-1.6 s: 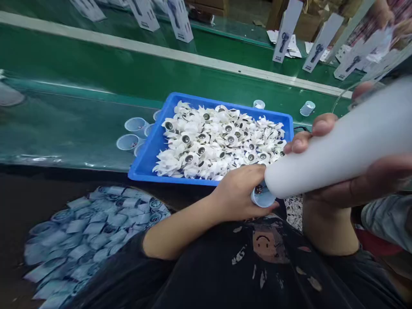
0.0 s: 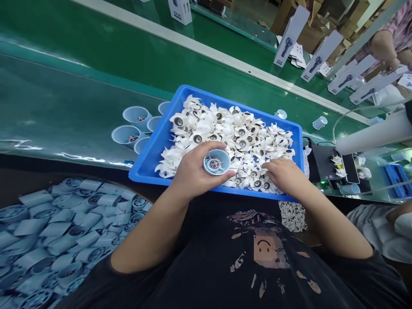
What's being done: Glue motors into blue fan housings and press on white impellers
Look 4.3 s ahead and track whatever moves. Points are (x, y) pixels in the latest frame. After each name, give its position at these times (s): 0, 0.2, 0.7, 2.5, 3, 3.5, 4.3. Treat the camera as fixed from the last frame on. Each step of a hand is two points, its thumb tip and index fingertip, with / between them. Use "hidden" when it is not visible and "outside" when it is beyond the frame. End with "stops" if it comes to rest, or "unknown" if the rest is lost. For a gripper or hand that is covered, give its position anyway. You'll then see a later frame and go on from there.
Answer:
white glue dispenser with green cap: (377, 135) (377, 135) (377, 135) hidden hidden hidden outside
light blue fan housing: (216, 162) (218, 161) (208, 155) (240, 103) (252, 105) stops
light blue fan housing: hidden hidden hidden (118, 135) (118, 135) (29, 138) (271, 201)
left hand: (235, 171)/(225, 149) (236, 172)/(226, 150) (231, 170)/(218, 146) (261, 104)/(259, 84) (94, 151)/(101, 138) (85, 132)/outside (301, 212)/(297, 193)

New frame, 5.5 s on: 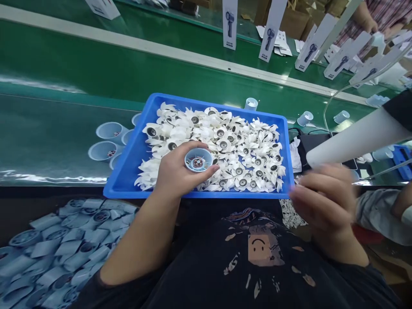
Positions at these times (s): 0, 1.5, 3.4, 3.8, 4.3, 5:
white glue dispenser with green cap: (360, 137) (360, 137) (342, 162) (361, 145) (354, 151) (353, 157)
light blue fan housing: (198, 160) (238, 195) (231, 101) stops
light blue fan housing: hidden (71, 156) outside (240, 190) (262, 208) (199, 168)
left hand: (217, 163)/(206, 151) (243, 193)/(247, 176) (32, 134)/outside (249, 201)/(250, 170) (279, 212)/(273, 195) (222, 173)/(212, 155)
right hand: (277, 184)/(272, 178) (237, 189)/(237, 191) (361, 164)/(348, 138) (399, 158)/(342, 129) unknown

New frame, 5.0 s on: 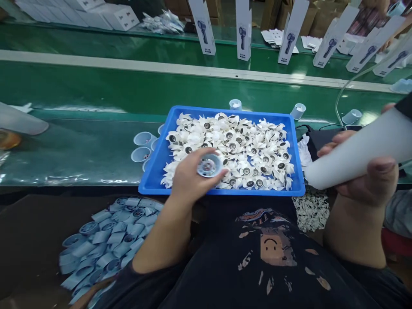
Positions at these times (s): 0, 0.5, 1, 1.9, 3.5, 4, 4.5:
white glue dispenser with green cap: (364, 148) (361, 124) (361, 124) (361, 124) (360, 141) (348, 152) (368, 135)
light blue fan housing: (209, 166) (193, 165) (199, 166) (230, 183) (231, 100) stops
light blue fan housing: (141, 154) (141, 154) (141, 154) (141, 154) hidden (132, 152) (243, 186)
left hand: (230, 171)/(221, 154) (213, 165)/(203, 152) (217, 170)/(210, 155) (239, 195)/(234, 164) (185, 98)/(186, 86) (72, 168)/(62, 168) (252, 199)/(249, 166)
right hand: (379, 157)/(349, 138) (251, 169)/(245, 160) (256, 176)/(248, 175) (258, 174)/(253, 165) (401, 161)/(403, 115) (353, 155)/(391, 117) outside/(370, 106)

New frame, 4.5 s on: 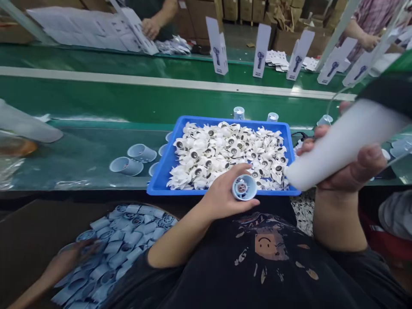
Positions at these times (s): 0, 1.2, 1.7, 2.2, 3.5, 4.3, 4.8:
white glue dispenser with green cap: (348, 137) (344, 140) (344, 109) (344, 109) (344, 109) (344, 109) (347, 134)
light blue fan housing: (244, 187) (264, 188) (186, 155) (176, 156) (234, 182) (228, 112) (231, 113)
light blue fan housing: (126, 166) (126, 166) (126, 166) (126, 166) (126, 166) (126, 166) (108, 161)
left hand: (253, 197)/(250, 166) (272, 201)/(271, 170) (206, 161)/(192, 144) (206, 161)/(186, 141) (245, 191)/(239, 165) (235, 115)/(230, 100) (112, 145)/(76, 125)
right hand: (364, 145)/(340, 114) (368, 143)/(335, 132) (256, 169)/(253, 168) (247, 167)/(244, 169) (241, 205)/(242, 191) (345, 182)/(392, 160) unknown

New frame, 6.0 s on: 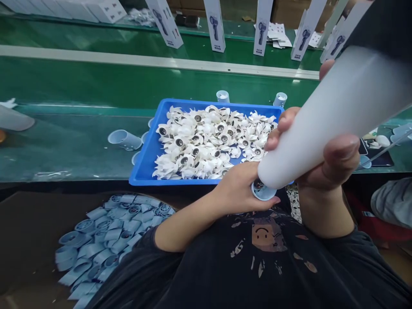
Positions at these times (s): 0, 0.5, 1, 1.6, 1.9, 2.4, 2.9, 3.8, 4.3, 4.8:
white glue dispenser with green cap: (335, 116) (328, 113) (349, 111) (349, 111) (349, 111) (349, 111) (349, 111) (349, 111) hidden hidden
light blue fan housing: (263, 189) (264, 188) (176, 167) (173, 168) (168, 172) (203, 181) (205, 184) (208, 95) stops
light blue fan housing: hidden hidden (112, 153) (112, 153) (112, 153) (112, 153) (112, 153) (112, 153) (112, 153) (38, 151)
left hand: (277, 197)/(271, 182) (272, 198)/(272, 175) (188, 177)/(166, 152) (165, 181)/(174, 150) (168, 191)/(167, 155) (214, 191)/(207, 166) (216, 189)/(208, 167) (192, 77)/(185, 61) (122, 157)/(101, 143) (78, 163)/(32, 130)

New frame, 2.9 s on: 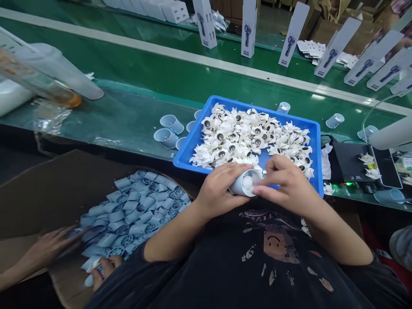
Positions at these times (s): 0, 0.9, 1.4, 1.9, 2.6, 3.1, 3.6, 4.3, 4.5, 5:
white glue dispenser with green cap: (393, 135) (393, 135) hidden hidden outside (408, 143) outside stops
light blue fan housing: (245, 183) (251, 102) stops
light blue fan housing: (165, 137) (165, 137) (165, 137) (156, 129) (288, 200) (282, 198) (238, 159) (240, 163) (235, 156) (270, 179)
white impeller: hidden hidden hidden hidden hidden hidden hidden hidden (302, 142) (291, 171)
left hand: (253, 190)/(253, 168) (245, 85)/(241, 70) (168, 141)/(155, 126) (163, 143)/(144, 111) (309, 216)/(303, 190) (293, 217)/(297, 177) (251, 169)/(245, 147) (251, 172)/(246, 152) (247, 168)/(238, 146) (279, 195)/(281, 165)
right hand: (254, 188)/(256, 190) outside unknown

